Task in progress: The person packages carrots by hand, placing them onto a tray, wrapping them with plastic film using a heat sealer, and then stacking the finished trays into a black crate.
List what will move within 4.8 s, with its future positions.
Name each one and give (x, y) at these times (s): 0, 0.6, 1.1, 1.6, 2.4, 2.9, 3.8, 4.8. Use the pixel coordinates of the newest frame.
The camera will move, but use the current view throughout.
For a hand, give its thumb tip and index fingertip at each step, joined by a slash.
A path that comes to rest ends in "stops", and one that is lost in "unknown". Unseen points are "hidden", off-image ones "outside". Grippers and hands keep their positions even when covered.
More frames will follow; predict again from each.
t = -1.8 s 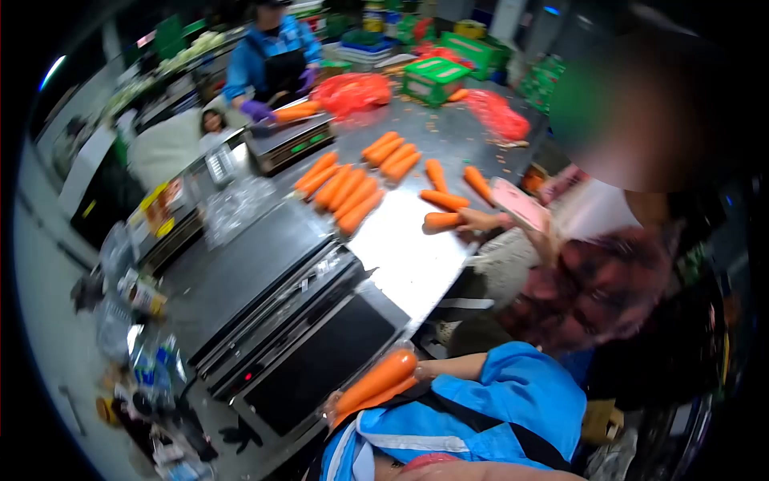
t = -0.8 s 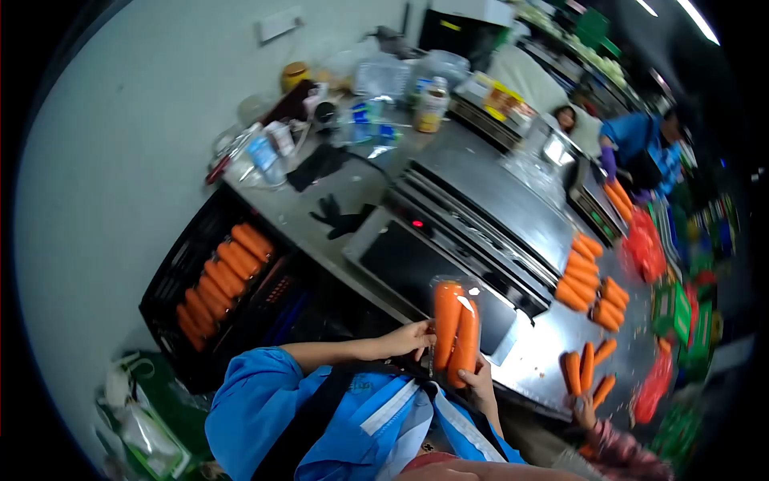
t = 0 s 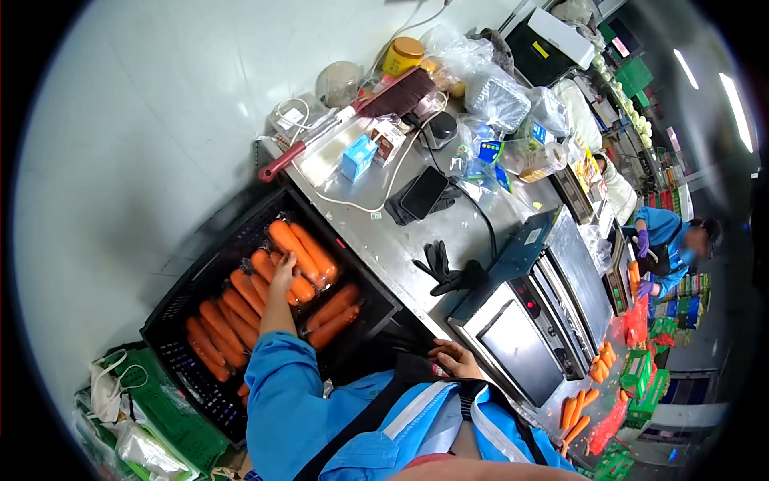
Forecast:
clear tray of two carrots: (597, 372) (597, 372) (597, 372) (597, 356) (623, 357) (607, 314) (623, 320) (558, 360)
left hand: (292, 251)/(296, 253) (350, 253)/(346, 241) (546, 387)/(547, 386) (554, 381)/(555, 380) (556, 381)/(556, 380) (554, 384)/(555, 381) (630, 269)/(626, 273) (543, 333)/(536, 339)
right hand: (437, 356)/(434, 343) (462, 352)/(459, 341) (584, 385)/(585, 382) (587, 362)/(602, 349) (614, 367)/(629, 346) (592, 321)/(606, 291) (644, 350)/(642, 348) (581, 372)/(567, 378)

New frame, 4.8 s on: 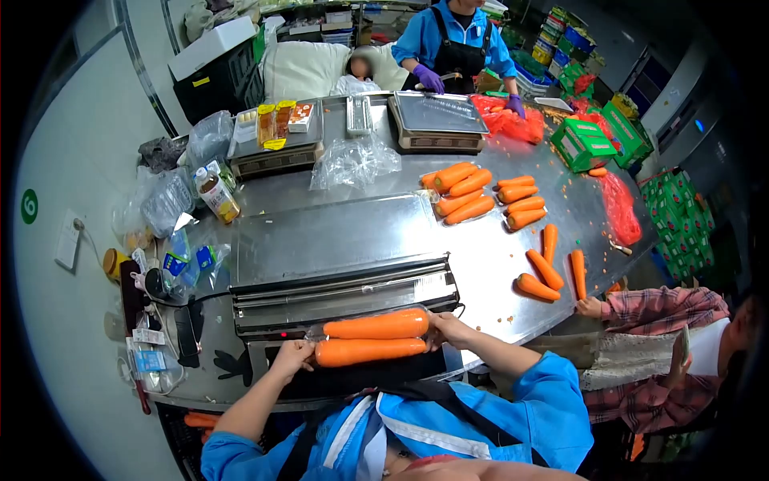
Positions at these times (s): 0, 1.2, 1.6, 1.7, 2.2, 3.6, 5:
clear tray of two carrots: (371, 338) (387, 427) (304, 426) (257, 443) (218, 437) (223, 442) (223, 442)
clear tray of two carrots: (461, 179) (461, 179) (461, 179) (461, 179) (461, 179) (465, 176) (356, 245)
left hand: (313, 344)/(318, 351) (366, 428)/(378, 425) (278, 448)/(287, 430) (244, 459)/(246, 442) (201, 441)/(207, 443) (413, 351)/(412, 349) (411, 354)/(410, 351)
right hand: (428, 311)/(421, 330) (404, 404)/(395, 402) (323, 442)/(311, 419) (291, 468)/(265, 440) (266, 465)/(258, 446) (479, 197)/(473, 171) (361, 268)/(339, 222)

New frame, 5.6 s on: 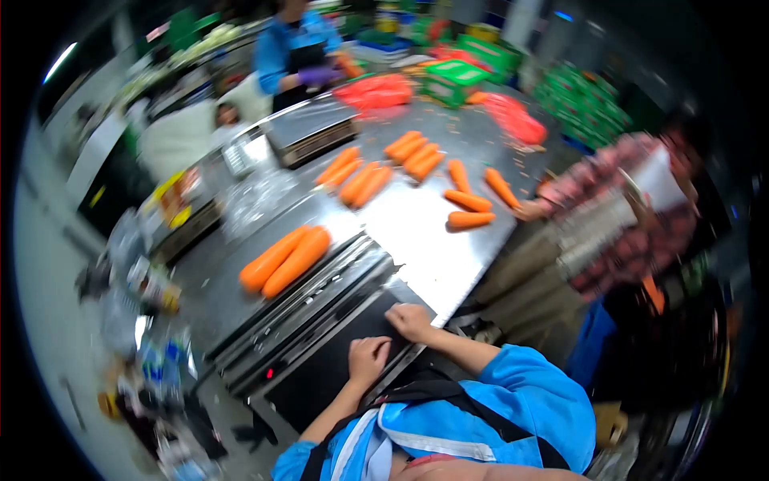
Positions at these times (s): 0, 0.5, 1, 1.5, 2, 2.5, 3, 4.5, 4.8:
left hand: (388, 346)/(389, 344) (399, 350)/(400, 346) (408, 354)/(409, 351) (408, 354)/(408, 350) (403, 354)/(404, 350) (398, 352)/(399, 347) (402, 357)/(401, 355) (277, 343)/(278, 335) (238, 342)/(252, 327)
right hand: (384, 316)/(392, 317) (394, 325)/(405, 327) (396, 324)/(406, 327) (395, 325)/(406, 327) (395, 325)/(404, 327) (357, 188)/(359, 165) (386, 331)/(380, 324) (380, 251)/(380, 248) (371, 235)/(355, 240)

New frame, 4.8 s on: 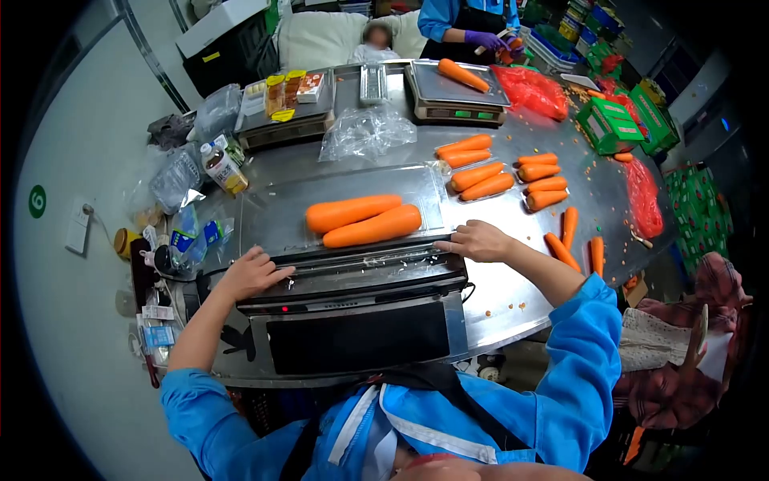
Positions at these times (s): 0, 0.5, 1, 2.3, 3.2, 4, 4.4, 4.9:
left hand: (270, 273)/(291, 268) (289, 278)/(307, 274) (300, 280)/(313, 270) (302, 281)/(314, 268) (299, 279)/(314, 271) (286, 290)/(296, 288) (244, 189)/(258, 186) (307, 217)/(313, 208)
right hand: (460, 247)/(442, 242) (452, 258)/(433, 246) (447, 262)/(429, 256) (439, 265)/(424, 255) (448, 254)/(423, 255) (452, 264)/(435, 257) (476, 166)/(459, 163) (417, 199)/(409, 197)

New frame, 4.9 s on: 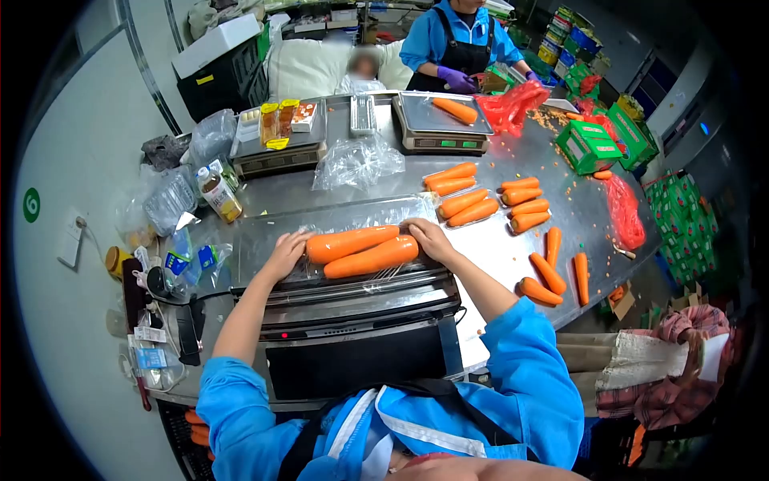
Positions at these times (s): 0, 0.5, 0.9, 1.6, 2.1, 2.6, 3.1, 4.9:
clear tray of two carrots: (362, 251) (364, 278) (379, 349) (384, 394) (385, 432) (338, 408) (344, 403) (342, 402)
left hand: (306, 244)/(312, 235) (299, 277)/(304, 265) (321, 359)/(326, 366) (347, 402)/(346, 405) (370, 433)/(379, 429) (322, 440)/(324, 435) (334, 435)/(338, 432) unknown
right hand: (411, 226)/(403, 224) (428, 253)/(418, 260) (434, 337)/(427, 345) (407, 400)/(404, 396) (406, 429)/(389, 414) (352, 424)/(340, 404) (356, 413)/(347, 399) (355, 413)/(347, 397)

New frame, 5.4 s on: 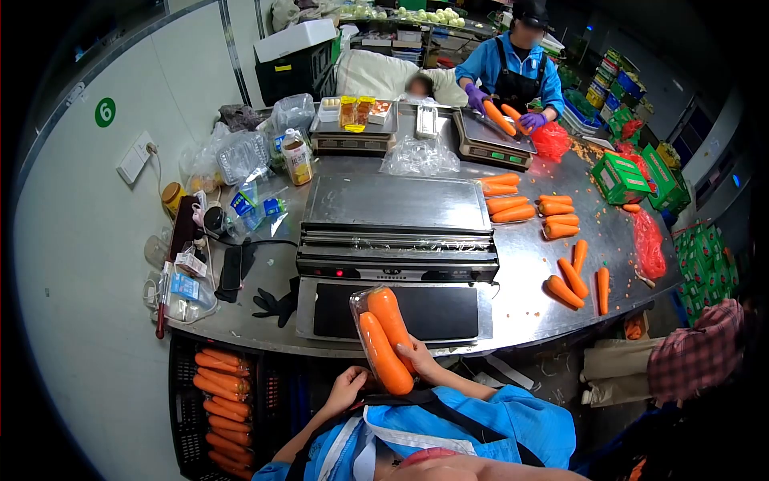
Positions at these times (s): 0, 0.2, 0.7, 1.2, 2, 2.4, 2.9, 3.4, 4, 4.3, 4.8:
clear tray of two carrots: (383, 339) (383, 339) (383, 339) (381, 339) (387, 334) (377, 336) (266, 369) (215, 417) (217, 404) (203, 396) hidden
left hand: (364, 373)/(369, 375) (365, 374)/(369, 375) (364, 373)/(370, 375) (368, 370)/(371, 372) (372, 368)/(376, 369) (355, 361)/(357, 353) (250, 377)/(263, 360) (200, 422)/(206, 422) (206, 405)/(209, 413) (195, 376)/(193, 374) (390, 329)/(393, 328)

